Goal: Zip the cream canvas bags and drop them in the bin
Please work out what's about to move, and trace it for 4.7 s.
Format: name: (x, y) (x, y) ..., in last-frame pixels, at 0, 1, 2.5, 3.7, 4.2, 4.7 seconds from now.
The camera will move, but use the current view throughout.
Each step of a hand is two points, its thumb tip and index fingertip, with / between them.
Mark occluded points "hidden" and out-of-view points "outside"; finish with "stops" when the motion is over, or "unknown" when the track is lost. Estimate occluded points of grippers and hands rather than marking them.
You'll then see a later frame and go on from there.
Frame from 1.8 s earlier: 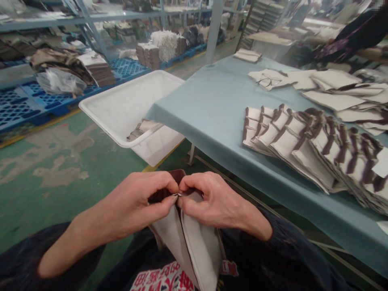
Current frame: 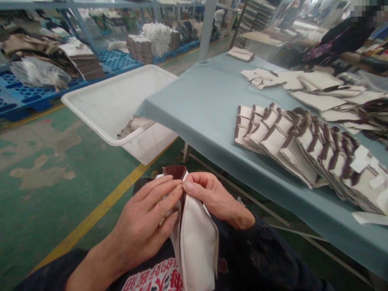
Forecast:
cream canvas bag with brown lining: (193, 230) (185, 234) (198, 244) (175, 201) (178, 223) (167, 220)
left hand: (172, 207)/(189, 190) (176, 200)/(178, 210) (184, 217)/(171, 227) (193, 249)/(170, 268) unknown
right hand: (181, 186)/(191, 197) (189, 203)/(189, 215) (183, 225)/(197, 218) (202, 208)/(197, 223) (209, 171)/(184, 193) (182, 210)/(198, 198)

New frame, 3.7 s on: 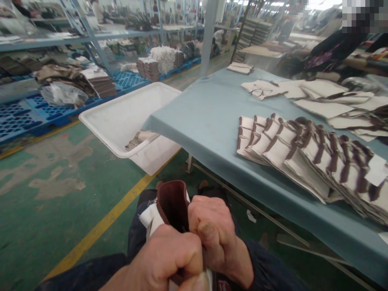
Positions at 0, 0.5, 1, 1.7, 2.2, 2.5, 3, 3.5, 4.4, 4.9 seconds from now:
cream canvas bag with brown lining: (174, 218) (176, 241) (166, 237) (200, 238) (193, 242) (188, 239) (190, 239) (186, 246) (186, 256) (181, 256)
right hand: (197, 228)/(196, 241) (204, 190)/(184, 209) (179, 229)/(197, 215) (175, 239)/(198, 219) (176, 234)/(198, 220) (187, 214)/(196, 221) (195, 208)/(193, 218) (194, 213)/(201, 224) (185, 226)/(198, 231) (184, 231)/(187, 233)

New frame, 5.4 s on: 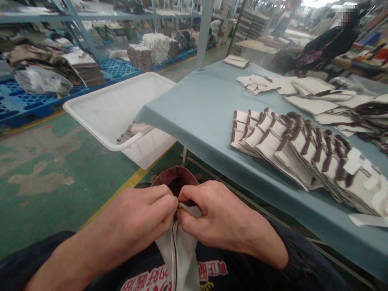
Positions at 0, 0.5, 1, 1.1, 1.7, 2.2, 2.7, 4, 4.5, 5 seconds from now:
cream canvas bag with brown lining: (178, 245) (180, 233) (178, 242) (178, 245) (186, 246) (184, 256) (177, 248) (139, 185) (145, 134) (149, 93)
left hand: (171, 204)/(166, 223) (169, 209)/(184, 202) (176, 222)/(177, 221) (178, 224)/(176, 229) (176, 222)/(169, 244) (195, 243)/(168, 251) (191, 223)/(162, 239) (126, 143)/(111, 162) unknown
right hand: (183, 214)/(187, 218) (178, 189)/(188, 210) (181, 213)/(189, 232) (184, 218)/(189, 235) (192, 223)/(194, 237) (191, 230)/(201, 239) (188, 222)/(193, 240) unknown

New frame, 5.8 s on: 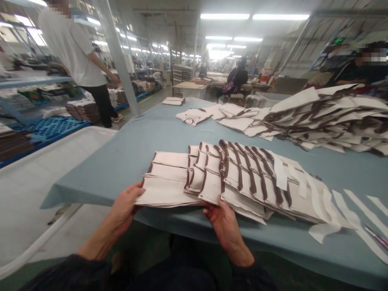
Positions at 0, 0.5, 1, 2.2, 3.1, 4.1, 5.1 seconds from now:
cream canvas bag with brown lining: (170, 179) (139, 270) outside outside outside outside outside
right hand: (214, 196)/(212, 195) (194, 239)/(187, 230) outside unknown

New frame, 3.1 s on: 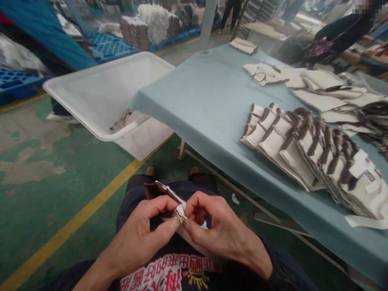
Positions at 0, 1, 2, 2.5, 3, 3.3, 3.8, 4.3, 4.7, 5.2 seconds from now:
cream canvas bag with brown lining: (184, 220) (190, 229) (194, 226) (194, 234) (193, 231) (190, 226) (185, 220) (183, 213) (184, 216) (190, 220)
left hand: (179, 217)/(183, 227) (183, 215)/(185, 223) (185, 212)/(188, 224) (185, 214)/(188, 226) (182, 211)/(187, 226) (184, 204)/(182, 220) (181, 196)/(177, 216) (179, 194)/(179, 211) (184, 198)/(182, 215) (188, 202)/(189, 217)
right hand: (184, 223)/(188, 223) (188, 214)/(192, 222) (193, 207)/(191, 213) (187, 212)/(193, 218) (190, 207)/(192, 213) (186, 206)/(187, 211) (189, 205)/(181, 204) (191, 209)/(192, 209) (188, 216)/(193, 220) (191, 208)/(196, 213)

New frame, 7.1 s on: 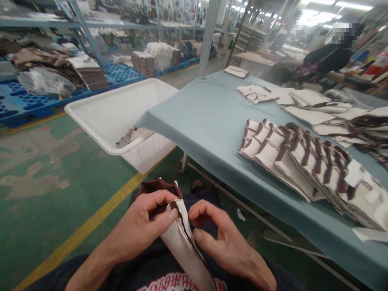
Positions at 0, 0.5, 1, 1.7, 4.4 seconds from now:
cream canvas bag with brown lining: (181, 236) (189, 256) (188, 249) (181, 249) hidden
left hand: (175, 210)/(181, 216) (176, 223)/(192, 236) (175, 210)/(182, 224) (166, 210)/(171, 223) unknown
right hand: (195, 232)/(192, 225) (178, 259)/(178, 202) (172, 227)/(192, 220) (183, 218)/(197, 222) (339, 147)/(339, 148)

